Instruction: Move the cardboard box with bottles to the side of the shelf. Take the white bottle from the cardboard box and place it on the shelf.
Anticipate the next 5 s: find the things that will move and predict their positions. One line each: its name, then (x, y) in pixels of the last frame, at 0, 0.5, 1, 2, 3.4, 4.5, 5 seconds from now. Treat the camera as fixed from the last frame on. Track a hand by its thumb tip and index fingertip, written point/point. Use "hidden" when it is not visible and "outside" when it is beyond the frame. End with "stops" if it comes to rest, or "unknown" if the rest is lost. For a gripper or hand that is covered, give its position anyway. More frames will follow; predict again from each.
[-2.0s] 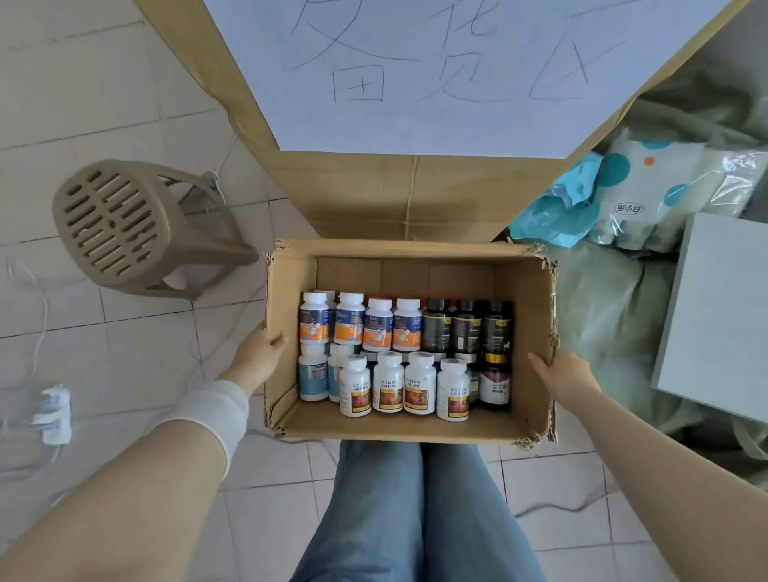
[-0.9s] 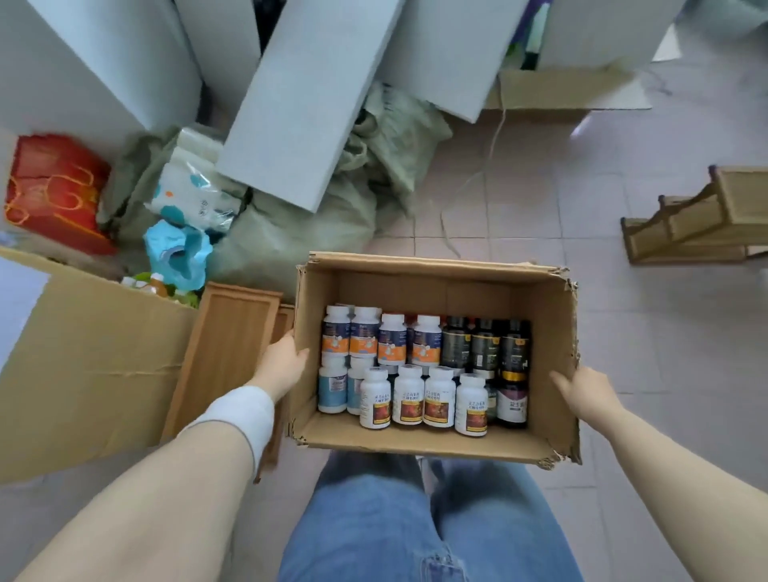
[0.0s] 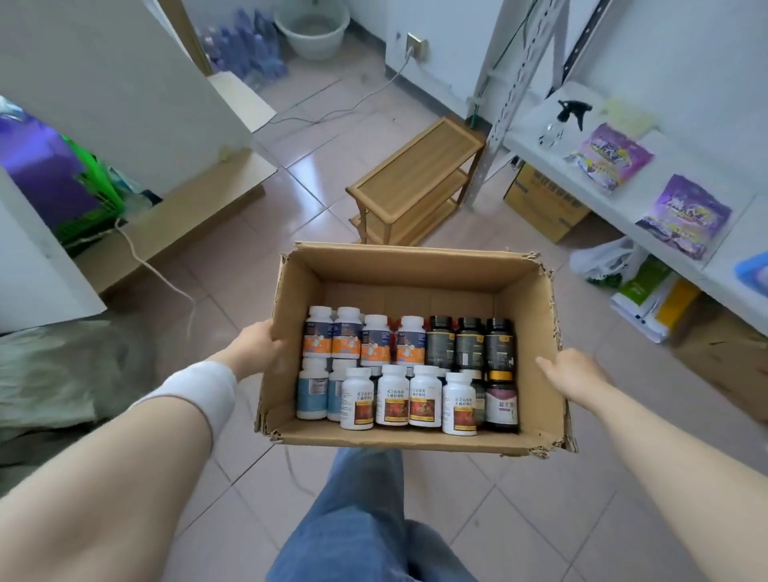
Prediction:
open cardboard box: (414, 348) (474, 203) (465, 134) (430, 135) (450, 100) stops
white bottle with brown label: (426, 397) (426, 397) (426, 397) (426, 397) (458, 55) outside outside
white bottle with brown label: (460, 404) (460, 404) (460, 404) (460, 404) (491, 51) outside outside
left hand: (283, 338)/(285, 336) (372, 186)/(370, 192) (387, 150)/(383, 158) (386, 155)/(380, 164) (452, 49)/(443, 54) outside outside
right hand: (539, 354)/(553, 381) (576, 209)/(589, 228) (537, 106)/(550, 118) (473, 103)/(484, 107) (487, 63)/(489, 67) outside outside

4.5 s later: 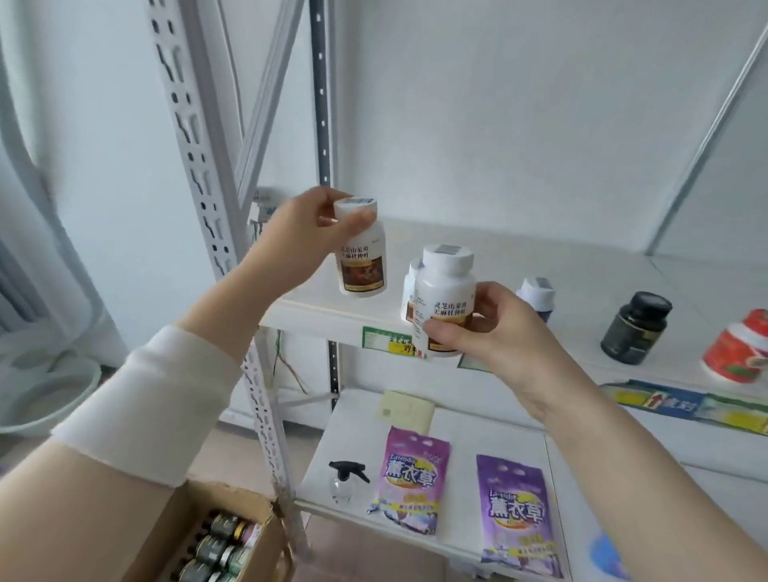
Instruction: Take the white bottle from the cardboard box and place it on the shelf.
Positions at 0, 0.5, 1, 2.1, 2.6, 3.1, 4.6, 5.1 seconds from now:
white bottle with brown label: outside outside outside outside outside outside (112, 576) (201, 379)
white bottle with brown label: outside outside outside outside outside outside (187, 524) (283, 380)
white bottle with brown label: (360, 247) (410, 196) (441, 215) (447, 208) stops
white bottle with brown label: (444, 300) (434, 204) (444, 228) stops
left hand: (371, 207)/(359, 201) (421, 174)/(415, 173) (450, 202)/(447, 198) (408, 180)/(410, 157) (234, 260)/(236, 238) (93, 542)/(96, 529) (110, 559)/(100, 558) (208, 358)/(205, 345)
right hand: (420, 326)/(444, 294) (417, 220)/(436, 202) (428, 237)/(447, 221) (454, 205)/(470, 180) (319, 274)/(316, 242) (169, 506)/(169, 481) (183, 545)/(207, 511) (278, 402)/(297, 371)

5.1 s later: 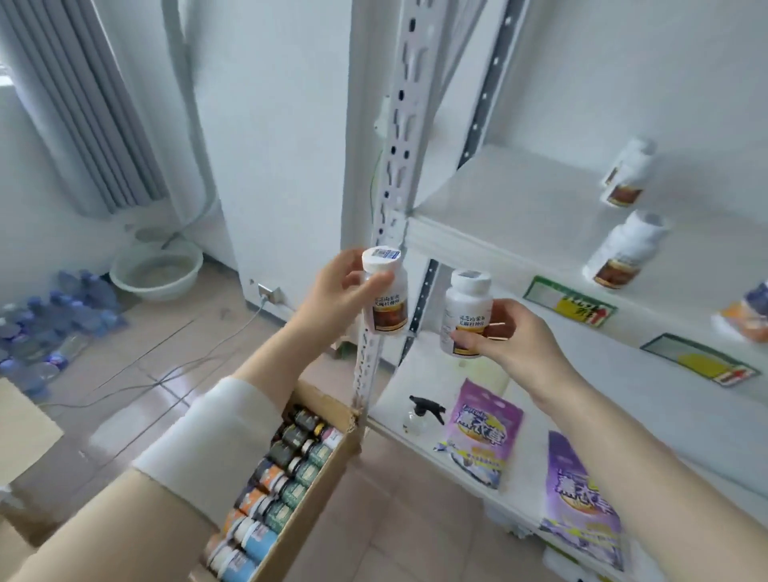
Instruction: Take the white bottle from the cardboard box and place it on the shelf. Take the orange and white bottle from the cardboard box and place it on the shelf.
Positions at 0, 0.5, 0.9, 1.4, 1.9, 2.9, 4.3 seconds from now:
white bottle with brown label: (385, 292) (622, 149) (623, 183) (634, 200) stops
white bottle with brown label: (467, 314) (763, 161) (667, 197) (640, 215) stops
left hand: (389, 271)/(384, 256) (639, 120)/(626, 111) (645, 165)/(636, 160) (652, 190)/(650, 180) (650, 128)/(655, 103) (160, 394)/(156, 380) (237, 484)/(223, 489)
right hand: (448, 335)/(468, 307) (698, 188)/(731, 164) (631, 217)/(665, 202) (606, 235)/(644, 217) (697, 172)/(734, 148) (227, 384)/(223, 361) (258, 480)/(248, 460)

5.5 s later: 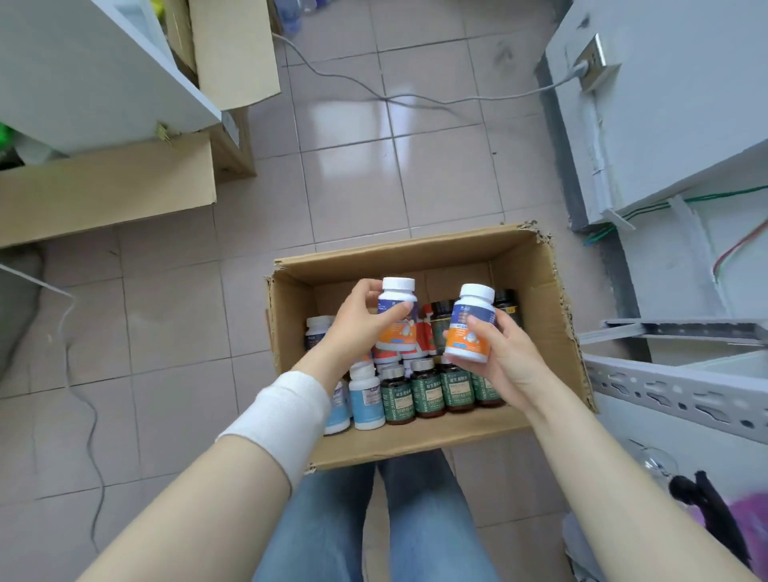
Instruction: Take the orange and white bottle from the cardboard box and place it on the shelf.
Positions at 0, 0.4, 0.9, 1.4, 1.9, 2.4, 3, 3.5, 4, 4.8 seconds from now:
orange, blue and white bottle: (397, 314) (439, 413) hidden hidden hidden hidden hidden hidden hidden hidden
orange, blue and white bottle: (470, 324) outside hidden hidden hidden hidden hidden hidden hidden hidden
left hand: (409, 304)/(394, 288) (482, 398)/(472, 336) unknown

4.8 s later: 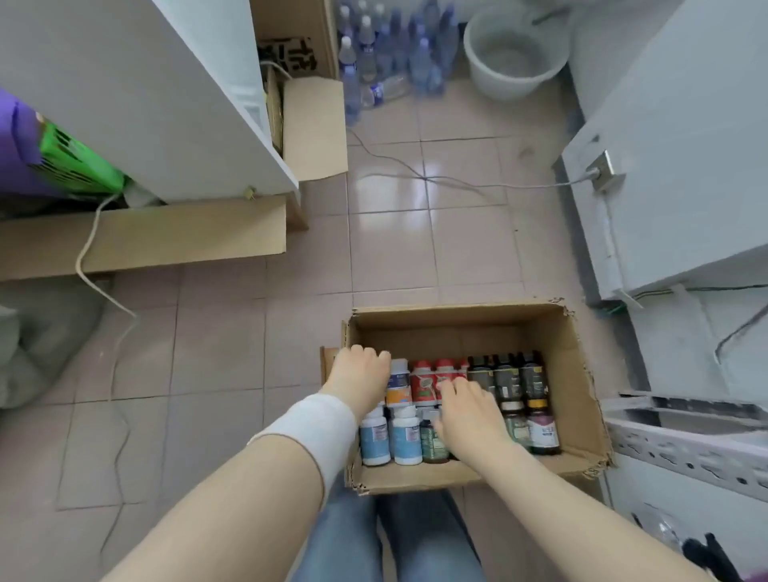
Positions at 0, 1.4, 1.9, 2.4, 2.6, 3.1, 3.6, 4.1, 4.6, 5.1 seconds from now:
orange, blue and white bottle: (398, 383) (507, 373) hidden hidden hidden hidden hidden hidden hidden hidden
left hand: (377, 376)/(377, 358) (451, 350)/(441, 304) unknown
right hand: (431, 410)/(439, 384) (491, 380)/(509, 364) unknown

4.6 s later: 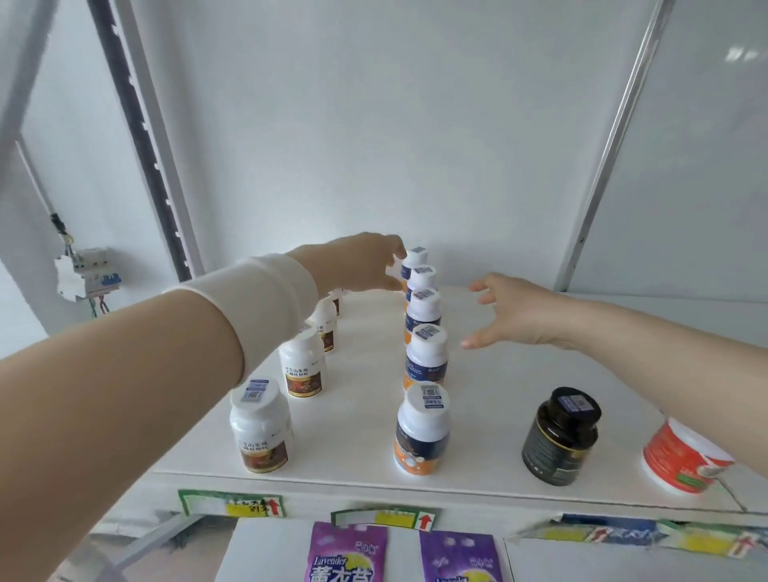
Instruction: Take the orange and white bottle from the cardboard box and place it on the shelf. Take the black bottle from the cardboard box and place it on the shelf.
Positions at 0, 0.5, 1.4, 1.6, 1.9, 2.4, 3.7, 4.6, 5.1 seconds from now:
black bottle with gold label: outside outside outside outside outside outside outside (577, 296) (493, 261)
black bottle with gold label: outside outside outside outside outside outside outside (696, 311) (529, 291)
left hand: (404, 281)/(403, 253) (116, 389)/(113, 329) outside outside outside outside outside (645, 245)/(599, 259) (515, 246)/(500, 238)
right hand: (455, 347)/(465, 288) (246, 404)/(260, 336) outside outside outside outside outside (680, 332)/(676, 286) (515, 301)/(522, 273)

